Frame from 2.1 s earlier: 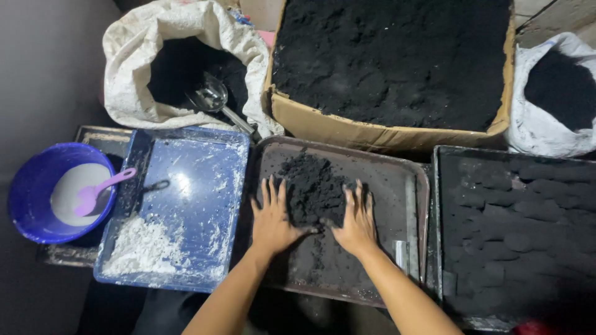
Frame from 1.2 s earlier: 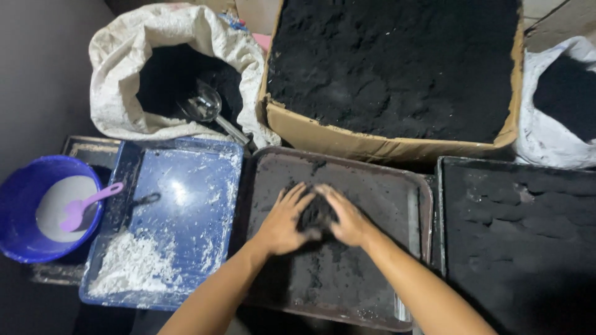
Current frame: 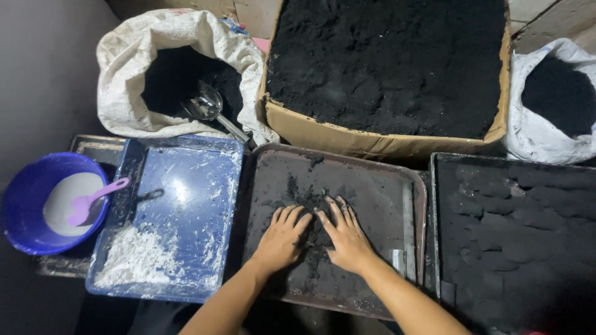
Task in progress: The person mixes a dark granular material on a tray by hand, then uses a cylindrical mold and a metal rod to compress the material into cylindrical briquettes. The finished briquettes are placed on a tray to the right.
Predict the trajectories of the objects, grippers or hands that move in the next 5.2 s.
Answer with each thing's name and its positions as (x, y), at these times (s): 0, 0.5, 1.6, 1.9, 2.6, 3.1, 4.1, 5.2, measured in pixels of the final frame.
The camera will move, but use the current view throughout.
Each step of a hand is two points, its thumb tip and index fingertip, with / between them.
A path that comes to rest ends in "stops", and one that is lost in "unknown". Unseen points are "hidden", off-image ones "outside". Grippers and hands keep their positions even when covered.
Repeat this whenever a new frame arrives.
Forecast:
pile of dark granular charcoal mix: (313, 223) (311, 214) (312, 217) (313, 219) (308, 214) (302, 218) (306, 209) (311, 209)
left hand: (298, 248)/(310, 217) (308, 228)/(308, 206) (310, 227)/(311, 207) (307, 252)/(313, 220) (311, 244)/(305, 211) (300, 256)/(291, 212) (308, 235)/(302, 201) (302, 220)/(307, 201)
right hand: (328, 248)/(318, 212) (325, 220)/(316, 194) (324, 221)/(317, 205) (326, 237)/(332, 201) (315, 233)/(312, 203) (312, 234)/(305, 205) (317, 217)/(312, 196) (324, 214)/(322, 203)

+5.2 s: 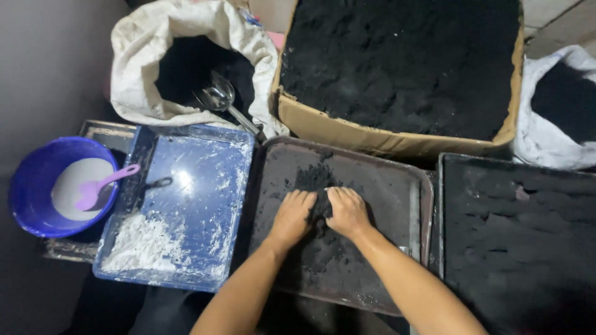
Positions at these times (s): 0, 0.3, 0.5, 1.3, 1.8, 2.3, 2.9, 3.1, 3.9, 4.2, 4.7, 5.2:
pile of dark granular charcoal mix: (319, 205) (324, 193) (322, 201) (323, 206) (321, 210) (321, 201) (320, 205) (323, 211) (323, 204) (321, 211) stops
left hand: (309, 215)/(314, 197) (310, 198)/(312, 195) (304, 215)/(315, 187) (303, 212)/(314, 197) (301, 219)/(319, 188) (332, 243)/(308, 185) (313, 175)/(304, 155) (321, 173)/(317, 157) (328, 248)/(306, 199) (320, 247)/(311, 187) (306, 218)/(312, 187) (307, 260)/(302, 197)
right hand: (331, 210)/(329, 199) (341, 201)/(345, 200) (333, 211)/(337, 187) (346, 210)/(338, 201) (337, 210)/(326, 194) (338, 201)/(350, 178) (330, 168)/(330, 148) (325, 175)/(317, 151) (326, 235)/(346, 212) (317, 237)/(326, 193) (333, 220)/(322, 195) (327, 222)/(339, 184)

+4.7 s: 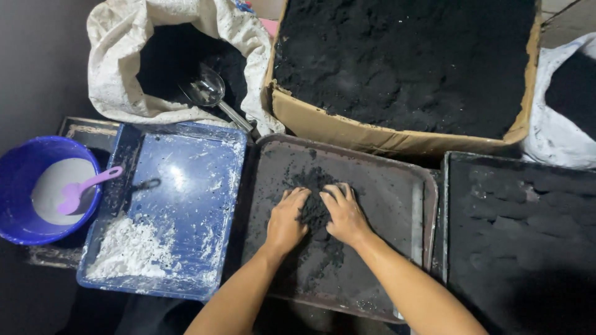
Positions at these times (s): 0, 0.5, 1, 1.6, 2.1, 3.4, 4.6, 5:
pile of dark granular charcoal mix: (315, 209) (316, 213) (318, 212) (319, 210) (320, 204) (322, 220) (328, 213) (319, 208)
left hand: (303, 221)/(310, 189) (304, 268)/(298, 201) (316, 236)/(308, 202) (304, 231)/(313, 196) (303, 214)/(306, 203) (316, 194)/(312, 193) (314, 223)/(322, 194) (311, 214)/(305, 209)
right hand: (332, 222)/(321, 195) (325, 227)/(338, 187) (315, 223)/(318, 202) (319, 208)/(330, 210) (334, 205)/(339, 207) (336, 196)/(338, 205) (334, 205)/(333, 194) (326, 197)/(326, 201)

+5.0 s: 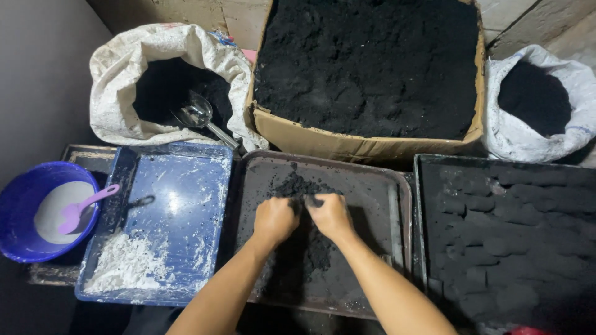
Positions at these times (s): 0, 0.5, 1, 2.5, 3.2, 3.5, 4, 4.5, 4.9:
pile of dark granular charcoal mix: (302, 212) (301, 219) (302, 216) (294, 212) (295, 225) (296, 232) (299, 229) (298, 219) (300, 218)
left hand: (295, 218)/(289, 215) (291, 211)/(293, 207) (292, 215)/(295, 201) (309, 247)/(284, 196) (288, 225)/(291, 212) (296, 268)/(292, 219) (300, 262)/(283, 211) (299, 277)/(286, 224) (293, 287)/(269, 226)
right hand: (307, 202)/(308, 205) (313, 218)/(310, 201) (313, 215)/(304, 200) (298, 203)/(304, 177) (306, 222)/(296, 209) (301, 247)/(300, 215) (308, 240)/(301, 211) (309, 241)/(317, 212) (334, 246)/(351, 221)

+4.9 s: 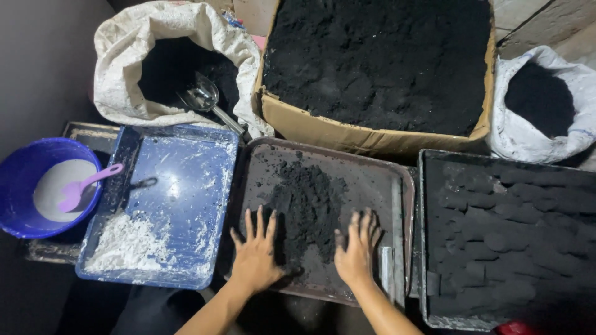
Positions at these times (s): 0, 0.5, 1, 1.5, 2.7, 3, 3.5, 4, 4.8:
short metal cylindrical mold: (386, 263) (386, 263) (386, 263) (386, 263) (386, 263) (386, 263) (386, 263) (386, 268) (365, 283)
left hand: (295, 272)/(274, 211) (261, 277)/(274, 220) (279, 272)/(279, 208) (289, 227)/(296, 182) (288, 210)/(281, 185) (291, 212)/(272, 188) (287, 231)/(270, 205) (298, 261)/(295, 240) (345, 284)/(360, 278)
right hand: (337, 234)/(355, 210) (331, 292)/(316, 246) (314, 269)/(313, 221) (312, 222)/(300, 187) (304, 206)/(302, 184) (323, 202)/(330, 185) (372, 263)/(378, 241) (380, 277)/(383, 264) (365, 292)/(375, 268)

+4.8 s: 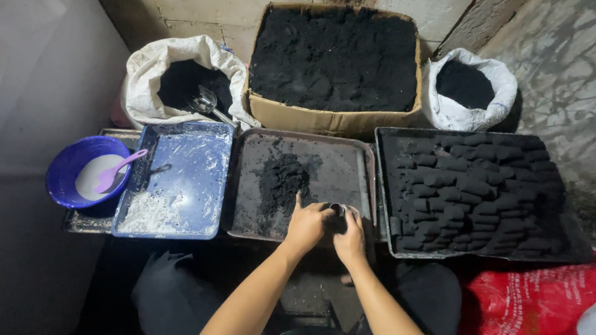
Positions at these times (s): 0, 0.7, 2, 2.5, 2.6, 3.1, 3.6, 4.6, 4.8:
short metal cylindrical mold: (336, 218) (330, 178) stops
pile of dark granular charcoal mix: (283, 181) (287, 172) (292, 175) (292, 172) (291, 172) (292, 169) (292, 169) (292, 172) (291, 174)
left hand: (321, 220)/(332, 215) (289, 188)/(284, 169) (276, 179)/(283, 170) (309, 168)/(317, 161) (315, 167)/(320, 162) (320, 166)/(322, 165) (323, 166)/(324, 163) (288, 199)/(273, 174) (276, 194)/(276, 179)
right hand: (338, 227)/(342, 205) (325, 183)/(333, 170) (324, 183)/(332, 171) (329, 181)/(331, 176) (329, 181)/(331, 177) (324, 180)/(329, 173) stops

